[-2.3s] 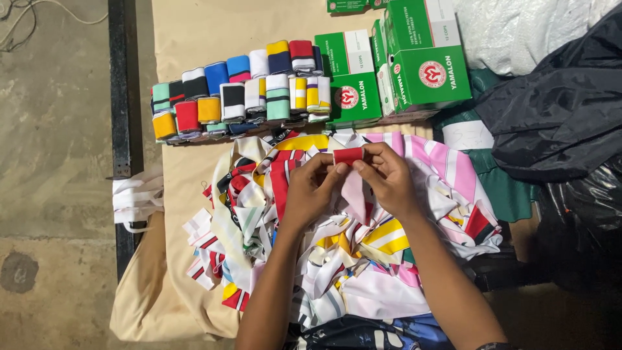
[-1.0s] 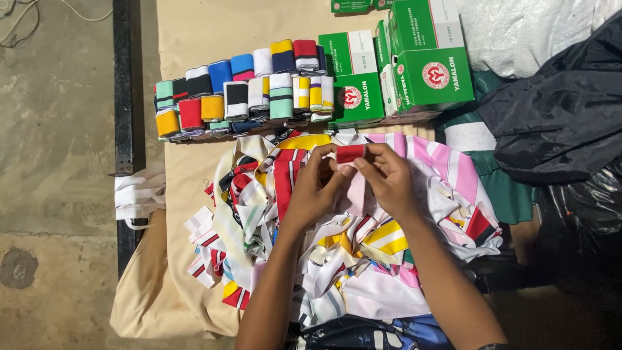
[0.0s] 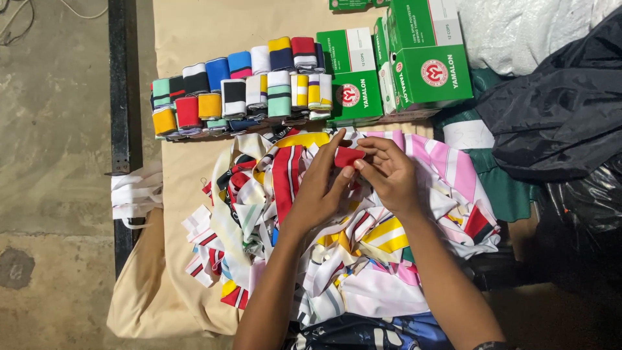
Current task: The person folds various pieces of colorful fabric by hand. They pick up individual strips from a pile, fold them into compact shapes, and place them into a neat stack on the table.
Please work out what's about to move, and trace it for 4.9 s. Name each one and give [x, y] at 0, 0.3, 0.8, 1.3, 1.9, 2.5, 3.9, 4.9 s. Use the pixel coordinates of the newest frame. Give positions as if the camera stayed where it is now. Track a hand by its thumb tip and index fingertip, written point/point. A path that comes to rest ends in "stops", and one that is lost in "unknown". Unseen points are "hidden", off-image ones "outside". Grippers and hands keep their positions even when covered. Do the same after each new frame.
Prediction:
red fabric strip: [348, 157] [349, 155] [345, 154] [348, 162] [343, 159] [345, 157] [347, 161] [150, 109]
left hand: [350, 165]/[344, 128] [350, 165]/[340, 127] [341, 161]/[340, 147] [343, 166]/[345, 149] [341, 159]/[340, 153] [340, 162]/[339, 149] [344, 161]/[344, 148] [139, 117]/[142, 119]
right hand: [358, 161]/[362, 140] [359, 158]/[362, 140] [350, 165]/[349, 151] [361, 160]/[355, 152] [355, 162]/[351, 153] [354, 165]/[352, 153] [358, 165]/[358, 140] [361, 157]/[356, 142]

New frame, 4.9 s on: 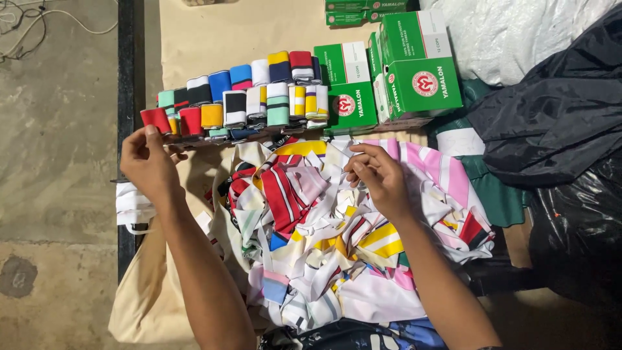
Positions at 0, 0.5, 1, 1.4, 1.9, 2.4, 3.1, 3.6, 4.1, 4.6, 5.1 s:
red fabric strip: [155, 121] [190, 113] [213, 113] stops
narrow white fabric strip: hidden hidden hidden hidden hidden [329, 185] [338, 222] [73, 284] outside [96, 217] [126, 202]
left hand: [145, 128]/[147, 130] [184, 117]/[182, 116] [206, 117]/[201, 111] [244, 133]/[251, 132] [343, 176]/[343, 171] [319, 173]/[324, 175] [328, 236]/[327, 255] outside outside [72, 176]/[90, 200] [139, 190]/[125, 183]
right hand: [357, 165]/[352, 150] [356, 166]/[351, 151] [354, 167]/[350, 152] [346, 173]/[341, 164] [346, 175]/[342, 175] [344, 183]/[337, 181] [397, 180]/[397, 181] [372, 206]/[368, 194] [155, 212]/[135, 203] [156, 196]/[140, 179] [172, 214]/[159, 198]

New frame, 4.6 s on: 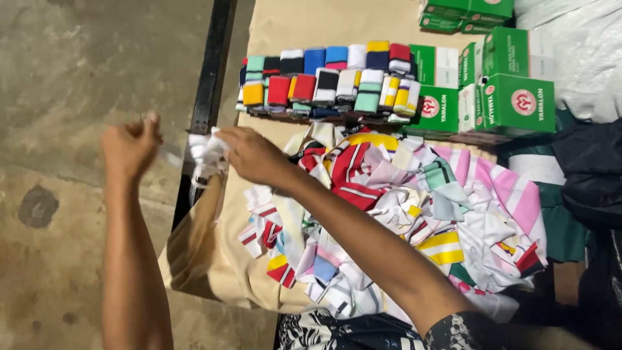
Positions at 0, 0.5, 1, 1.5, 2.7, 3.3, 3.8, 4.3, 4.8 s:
narrow white fabric strip: [185, 156] [207, 150] [210, 150] stops
wide white fabric strip: hidden hidden hidden [404, 194] [525, 189] [446, 149] [444, 176] [428, 186] [407, 152]
left hand: [154, 115]/[160, 143] [206, 144]/[191, 134] [219, 139]/[177, 96] [314, 143]/[304, 118] [442, 189]/[435, 172] [400, 149]/[390, 144] [431, 186]/[433, 177] [433, 189]/[433, 150] [408, 163]/[407, 134]
right hand: [227, 152]/[215, 132] [235, 172]/[225, 155] [326, 181]/[311, 168] [411, 199]/[410, 194] outside [519, 170]/[501, 156] [473, 164]/[455, 155] [438, 170]/[429, 158] [414, 166]/[413, 151]

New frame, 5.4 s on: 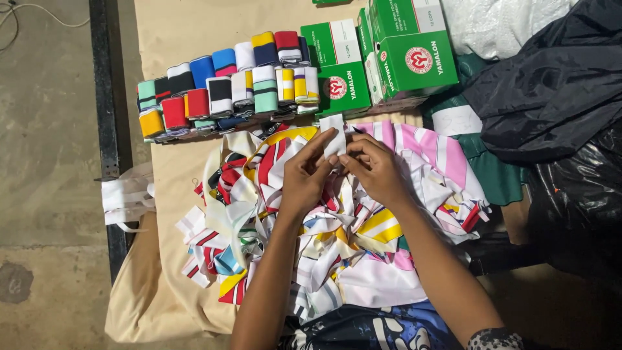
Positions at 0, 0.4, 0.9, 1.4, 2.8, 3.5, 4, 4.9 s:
wide white fabric strip: [333, 139] [342, 143] [340, 152] stops
left hand: [336, 158]/[330, 129] [341, 159]/[340, 152] [336, 152]/[335, 153] [338, 157]/[339, 155] [338, 159]/[336, 159] [337, 160]/[335, 154] [331, 155]/[334, 148] [322, 152]/[332, 145]
right hand: [344, 155]/[345, 153] [356, 144]/[355, 149] [345, 159]/[350, 138] [354, 152]/[352, 158] [346, 157]/[345, 159] [349, 154]/[345, 149] stops

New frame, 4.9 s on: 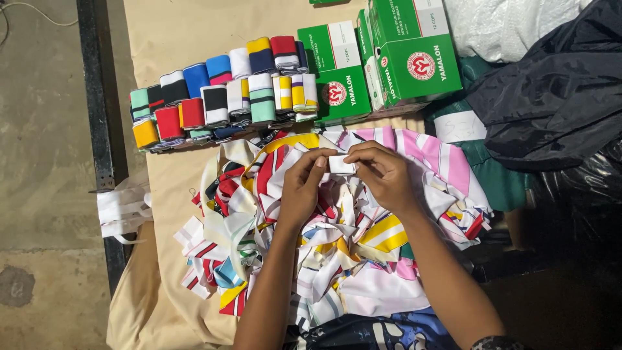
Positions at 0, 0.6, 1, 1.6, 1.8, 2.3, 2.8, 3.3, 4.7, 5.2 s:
left hand: [321, 160]/[332, 153] [343, 170]/[338, 161] [330, 168]/[332, 156] [334, 165]/[331, 155] [339, 169]/[335, 159] [337, 172]/[337, 163] [325, 168]/[339, 162] [337, 169]/[338, 161] [327, 166]/[334, 163] [339, 167]/[331, 152]

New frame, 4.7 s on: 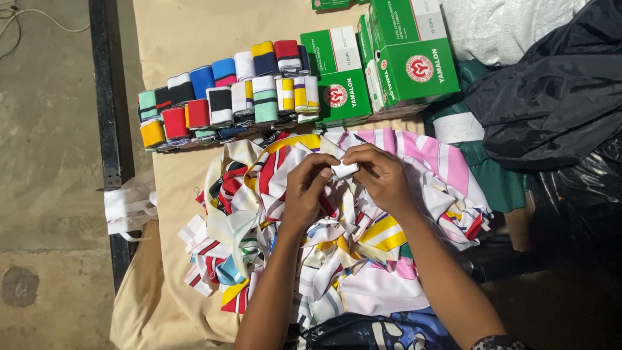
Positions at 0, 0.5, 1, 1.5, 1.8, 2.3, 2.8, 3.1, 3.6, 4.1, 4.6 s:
wide white fabric strip: [344, 169] [342, 161] [339, 157] [339, 164] [343, 159] [343, 161] [339, 161] [353, 157] [387, 135] [347, 158] [343, 167]
left hand: [328, 164]/[335, 161] [340, 166]/[332, 152] [335, 163]/[333, 158] [335, 167]/[331, 157] [340, 166]/[337, 161] [335, 164]/[333, 154] [338, 169]/[332, 163] [345, 173]/[336, 160] [371, 197]/[359, 175] [337, 167]/[337, 159] [337, 169]/[335, 159]
right hand: [348, 165]/[345, 163] [348, 162]/[345, 153] [350, 163]/[347, 155] [356, 164]/[348, 152] [351, 164]/[348, 155] [350, 165]/[345, 153] [350, 171]/[347, 145] [361, 164]/[358, 154] [395, 138]/[399, 131] [354, 165]/[352, 155] [355, 168]/[348, 157]

